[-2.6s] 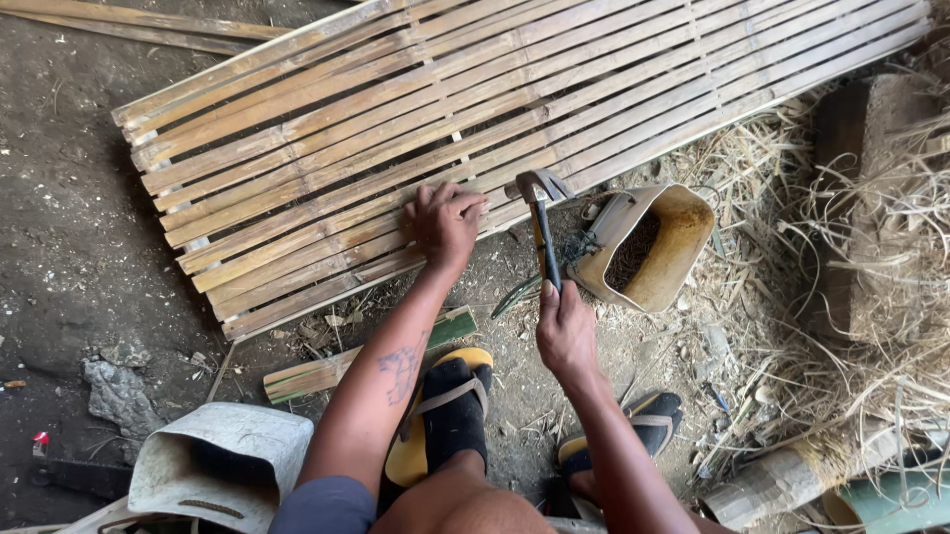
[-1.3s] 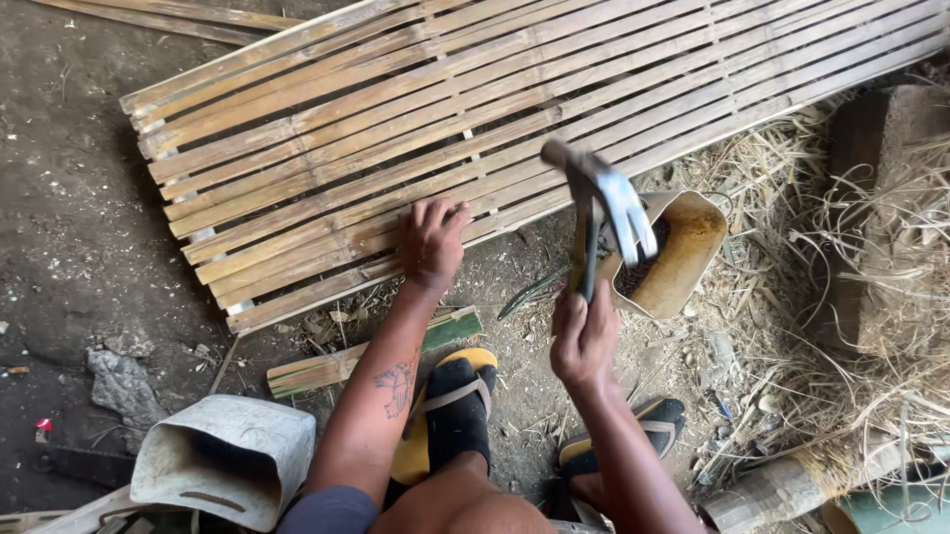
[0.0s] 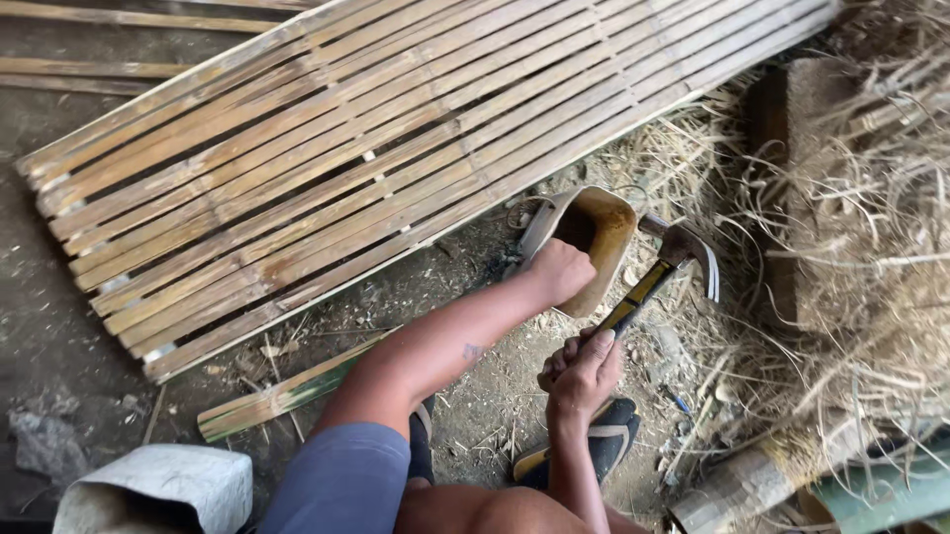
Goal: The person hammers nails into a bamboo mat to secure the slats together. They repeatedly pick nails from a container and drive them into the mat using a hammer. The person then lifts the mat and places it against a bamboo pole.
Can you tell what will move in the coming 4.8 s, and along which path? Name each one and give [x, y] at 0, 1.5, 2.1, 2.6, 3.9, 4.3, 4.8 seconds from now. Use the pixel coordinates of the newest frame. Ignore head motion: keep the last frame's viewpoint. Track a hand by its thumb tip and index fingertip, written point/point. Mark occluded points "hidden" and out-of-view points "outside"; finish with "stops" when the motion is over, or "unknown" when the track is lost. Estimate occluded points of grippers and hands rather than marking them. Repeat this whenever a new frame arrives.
claw hammer with black and yellow handle: [653, 279] [430, 230] [427, 210] [439, 225] [405, 219] [430, 218] [628, 244]
left hand: [573, 276]/[570, 281] [367, 196]/[368, 186] [377, 197]/[383, 197] [366, 209]/[355, 198] [359, 208]/[360, 207] [353, 208]/[358, 204] [557, 264]/[558, 265]
right hand: [609, 333]/[584, 342] [446, 274]/[456, 294] [433, 272]/[441, 296] [453, 271]/[460, 293] [421, 265]/[433, 280] [441, 268]/[445, 281] [600, 297]/[579, 311]

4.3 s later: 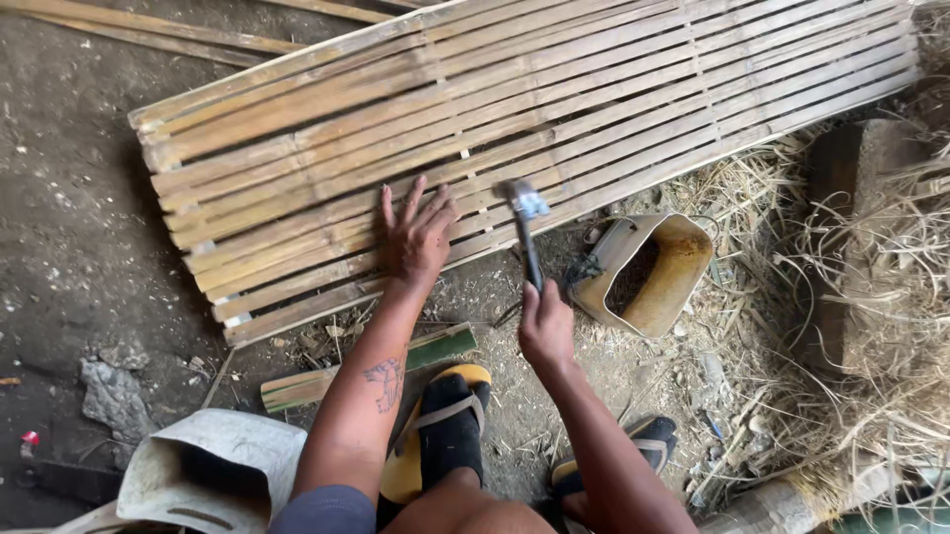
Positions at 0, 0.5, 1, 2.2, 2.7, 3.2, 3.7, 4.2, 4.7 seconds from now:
claw hammer with black and yellow handle: [527, 237] [737, 298] [746, 299] [506, 217] [489, 206] [514, 208] [515, 202] [513, 207] [512, 224]
left hand: [446, 214]/[451, 211] [636, 299]/[635, 300] [646, 285]/[640, 286] [454, 182]/[452, 180] [455, 180]/[455, 177] [446, 178]/[451, 175] [439, 190]/[434, 178] [436, 184]/[435, 178] [461, 179]/[456, 173]
right hand: [531, 289]/[529, 301] [701, 346]/[674, 356] [706, 348]/[676, 355] [515, 263]/[517, 293] [500, 252]/[505, 273] [521, 253]/[525, 282] [526, 251]/[527, 281] [525, 252]/[524, 283] [515, 266]/[520, 292]

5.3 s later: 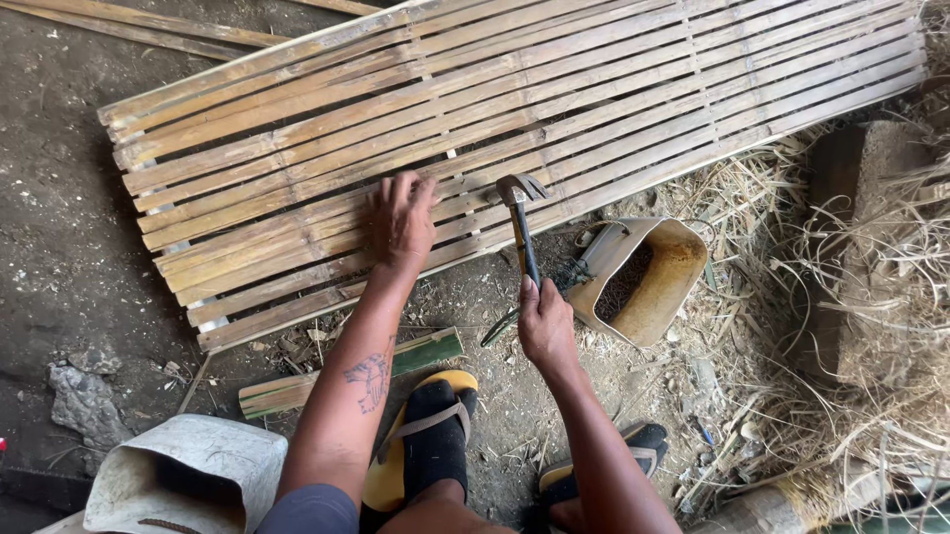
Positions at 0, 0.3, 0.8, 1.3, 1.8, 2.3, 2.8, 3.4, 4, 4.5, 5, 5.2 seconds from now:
claw hammer with black and yellow handle: [522, 231] [521, 231] [510, 209] [509, 215] [738, 294] [771, 305] [534, 197] [464, 84] [453, 26] [433, 8] [462, 34] [464, 31]
left hand: [427, 196]/[434, 183] [425, 198]/[428, 183] [425, 193]/[430, 190] [430, 193]/[432, 192] [634, 309]/[637, 305] [663, 301]/[648, 299] [413, 142]/[412, 138] [403, 46]/[403, 40] [382, 28]/[383, 23] [402, 42]/[400, 28] [392, 43]/[397, 29] [391, 51]/[389, 24]
right hand: [528, 275]/[531, 305] [528, 274]/[529, 304] [518, 252]/[516, 263] [515, 255]/[527, 274] [698, 340]/[666, 351] [733, 357]/[694, 364] [544, 252]/[536, 278] [477, 132]/[491, 165] [466, 90]/[480, 128] [454, 72]/[470, 108] [475, 87]/[477, 131] [473, 83]/[478, 127]

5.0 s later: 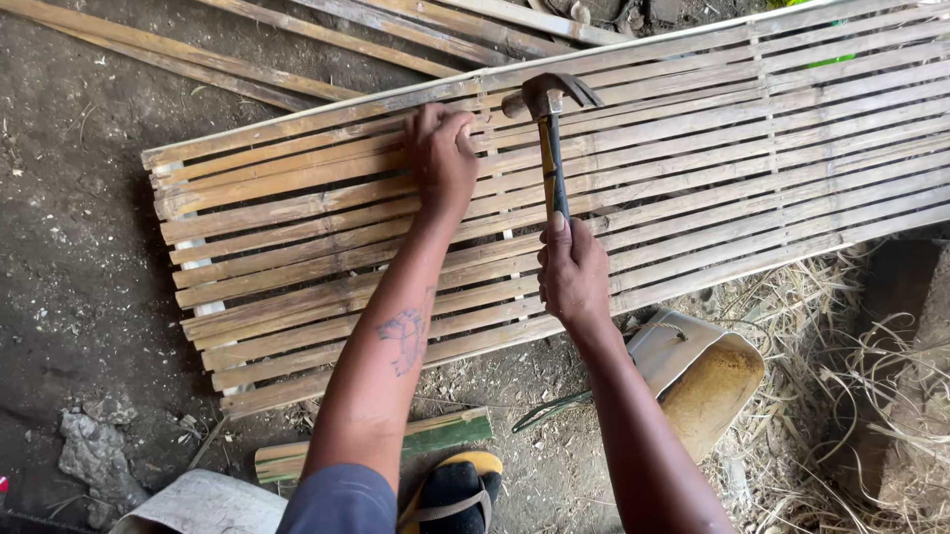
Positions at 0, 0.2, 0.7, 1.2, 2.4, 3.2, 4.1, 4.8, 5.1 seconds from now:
claw hammer with black and yellow handle: [551, 156] [555, 154] [563, 143] [545, 157] [552, 132] [878, 471] [821, 458] [605, 234] [577, 168]
left hand: [463, 130]/[472, 118] [461, 139]/[464, 113] [459, 127]/[460, 119] [461, 126]/[461, 121] [449, 130]/[452, 114] [670, 420]/[668, 418] [680, 393]/[672, 392] [503, 139]/[506, 136] [505, 136]/[509, 132]
right hand: [558, 215]/[549, 250] [558, 211]/[551, 247] [560, 218]/[560, 243] [548, 214]/[541, 225] [544, 202]/[538, 217] [829, 511]/[781, 510] [781, 515]/[736, 518] [611, 301]/[597, 330] [582, 238]/[576, 270]

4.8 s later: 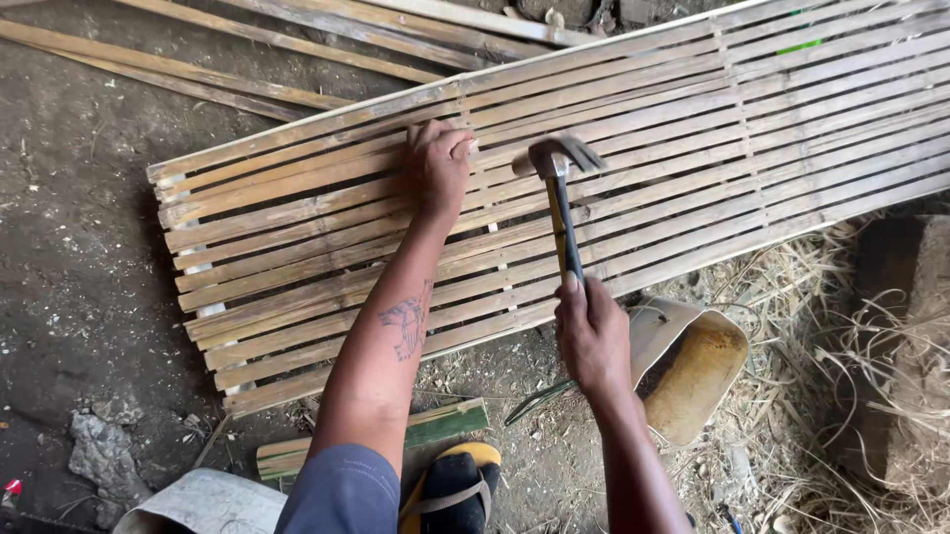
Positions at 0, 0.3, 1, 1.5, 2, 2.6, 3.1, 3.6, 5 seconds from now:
claw hammer with black and yellow handle: [561, 215] [531, 155] [527, 173] [554, 165] [508, 164] [799, 408] [809, 428] [628, 333] [551, 276]
left hand: [468, 136]/[471, 134] [469, 134]/[473, 129] [453, 144]/[448, 131] [448, 142]/[447, 129] [441, 144]/[449, 131] [674, 394]/[677, 391] [695, 396]/[689, 393] [464, 278]/[465, 267] [463, 229]/[456, 223]
right hand: [570, 277]/[562, 307] [539, 220]/[539, 252] [533, 217]/[537, 245] [539, 223]/[536, 234] [527, 216]/[535, 233] [765, 454]/[730, 460] [767, 482]/[730, 483] [623, 396]/[601, 412] [558, 326]/[561, 350]

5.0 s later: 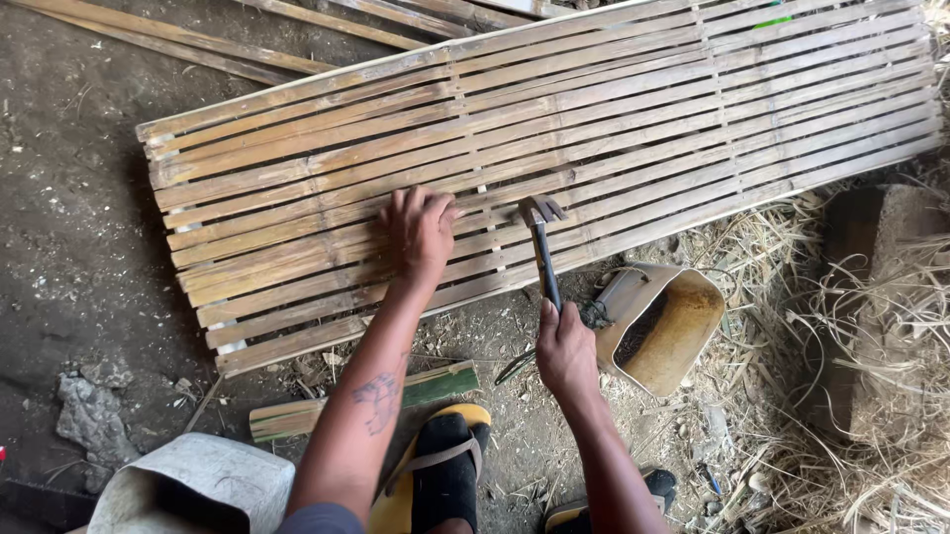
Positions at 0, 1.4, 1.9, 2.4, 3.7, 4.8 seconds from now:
claw hammer with black and yellow handle: [543, 255] [701, 344] [764, 394] [759, 387] [519, 182] [491, 204]
left hand: [457, 209]/[451, 203] [589, 297]/[603, 279] [617, 343]/[616, 340] [669, 362]/[663, 368] [450, 161]/[452, 154] [437, 174]/[435, 159]
right hand: [550, 303]/[552, 328] [668, 400]/[640, 401] [718, 436]/[684, 433] [710, 435]/[671, 433] [512, 248]/[507, 270] [501, 252]/[501, 271]

